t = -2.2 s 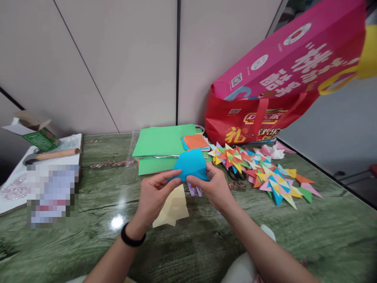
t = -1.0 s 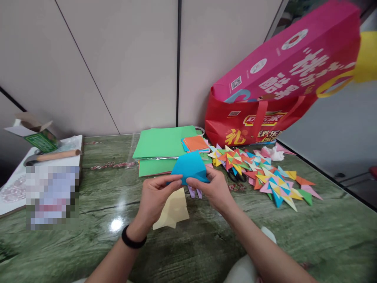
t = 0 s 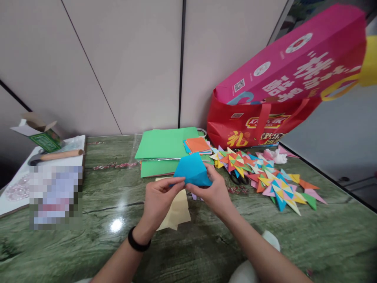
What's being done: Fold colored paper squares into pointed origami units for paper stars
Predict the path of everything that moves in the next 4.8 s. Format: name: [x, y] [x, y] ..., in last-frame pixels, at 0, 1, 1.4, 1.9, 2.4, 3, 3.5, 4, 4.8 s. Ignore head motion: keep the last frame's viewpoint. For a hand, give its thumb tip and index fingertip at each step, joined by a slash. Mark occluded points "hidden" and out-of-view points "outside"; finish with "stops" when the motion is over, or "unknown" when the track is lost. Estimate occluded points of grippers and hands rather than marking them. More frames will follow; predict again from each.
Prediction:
blue origami paper: [193, 170] [173, 161] [187, 171] [189, 173] [191, 172] [191, 200] [178, 191] [183, 196] [182, 196]
left hand: [185, 183]/[185, 179] [170, 173]/[167, 168] [183, 182]/[181, 177] [187, 186]/[183, 173] [181, 179]/[174, 166] [184, 184]/[179, 172] [182, 179]/[182, 185] [186, 182]/[186, 191] [184, 181]/[185, 187]
right hand: [188, 184]/[194, 166] [202, 168]/[206, 158] [188, 184]/[196, 162] [188, 184]/[190, 169] [191, 183]/[194, 168] [190, 185]/[189, 174] [186, 183]/[187, 179] stops

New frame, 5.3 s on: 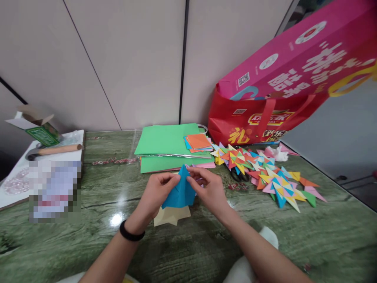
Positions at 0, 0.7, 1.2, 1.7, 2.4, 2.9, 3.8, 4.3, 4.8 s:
blue origami paper: [181, 192] [182, 193] [179, 200] [178, 199] [176, 200] [176, 200] [183, 190] stops
left hand: [184, 177]/[185, 181] [183, 177]/[185, 175] [177, 175]/[179, 180] [177, 173]/[176, 175] [175, 170]/[173, 174] [181, 175]/[180, 175] [187, 181]/[184, 183] [188, 183]/[186, 184] [189, 186]/[187, 184]
right hand: [189, 177]/[184, 170] [188, 176]/[184, 174] [187, 182]/[178, 177] [187, 183]/[176, 172] [186, 185]/[174, 175] [180, 188]/[184, 179] [188, 179]/[188, 175] stops

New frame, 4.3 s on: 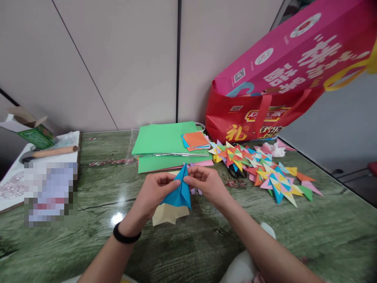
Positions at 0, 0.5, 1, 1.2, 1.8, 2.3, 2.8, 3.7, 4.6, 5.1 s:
blue origami paper: [180, 191] [180, 192] [180, 193] [180, 193] [182, 197] [181, 199] [180, 196] [179, 197] [177, 187] [175, 184]
left hand: [185, 182]/[183, 183] [186, 185]/[184, 183] [187, 188]/[183, 184] [186, 187]/[183, 185] [188, 192]/[183, 190] [189, 194]/[184, 192] [188, 191]/[182, 188] [187, 190]/[181, 191] [183, 183]/[179, 183] [181, 178]/[176, 177]
right hand: [184, 179]/[185, 175] [183, 180]/[185, 176] [182, 181]/[185, 176] [182, 181]/[186, 176] [184, 176]/[186, 178] [188, 171]/[188, 178] [184, 176]/[189, 174] [182, 184]/[181, 177] [181, 182]/[182, 176] [180, 177]/[182, 181]

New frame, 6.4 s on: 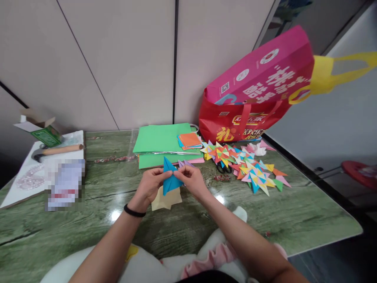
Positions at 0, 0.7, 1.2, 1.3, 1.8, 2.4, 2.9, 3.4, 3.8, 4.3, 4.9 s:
blue origami paper: [170, 178] [161, 170] [173, 183] [173, 185] [176, 189] [179, 196] [169, 177] stops
left hand: [174, 172]/[170, 172] [164, 165]/[159, 168] [178, 176]/[172, 179] [178, 177]/[172, 180] [178, 182]/[172, 185] [182, 189]/[175, 191] [172, 169]/[169, 173] [174, 173]/[168, 171] [173, 172]/[171, 170] [170, 172]/[170, 170] [173, 170]/[173, 172]
right hand: [173, 173]/[177, 177] [177, 174]/[179, 177] [175, 172]/[177, 174] [176, 172]/[178, 175] [176, 175]/[178, 176] [179, 170]/[180, 173] [173, 173]/[173, 170] [177, 169]/[176, 168] [176, 172]/[176, 166] [176, 173]/[176, 169] [178, 169]/[178, 172]

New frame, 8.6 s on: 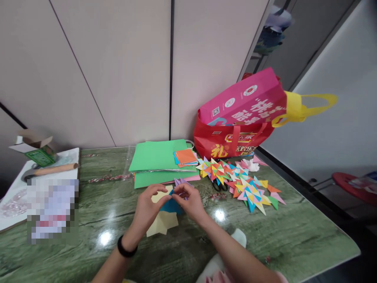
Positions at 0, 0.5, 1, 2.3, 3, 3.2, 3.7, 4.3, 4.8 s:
blue origami paper: [171, 204] [171, 203] [169, 196] [169, 191] [168, 191] [168, 191] [170, 194] [171, 197] [172, 206]
left hand: [170, 196]/[169, 193] [173, 196]/[171, 196] [172, 195]/[173, 196] [172, 198]/[174, 198] [171, 196]/[172, 196] [171, 196]/[173, 197] [170, 195]/[171, 197] [171, 195]/[174, 197] [175, 199]/[177, 199]
right hand: [172, 195]/[174, 193] [173, 193]/[173, 193] [176, 193]/[175, 193] [179, 196]/[175, 198] [180, 194]/[177, 194] [179, 194]/[176, 195] [179, 194]/[175, 195] [173, 195]/[174, 192] [176, 192]/[178, 189]

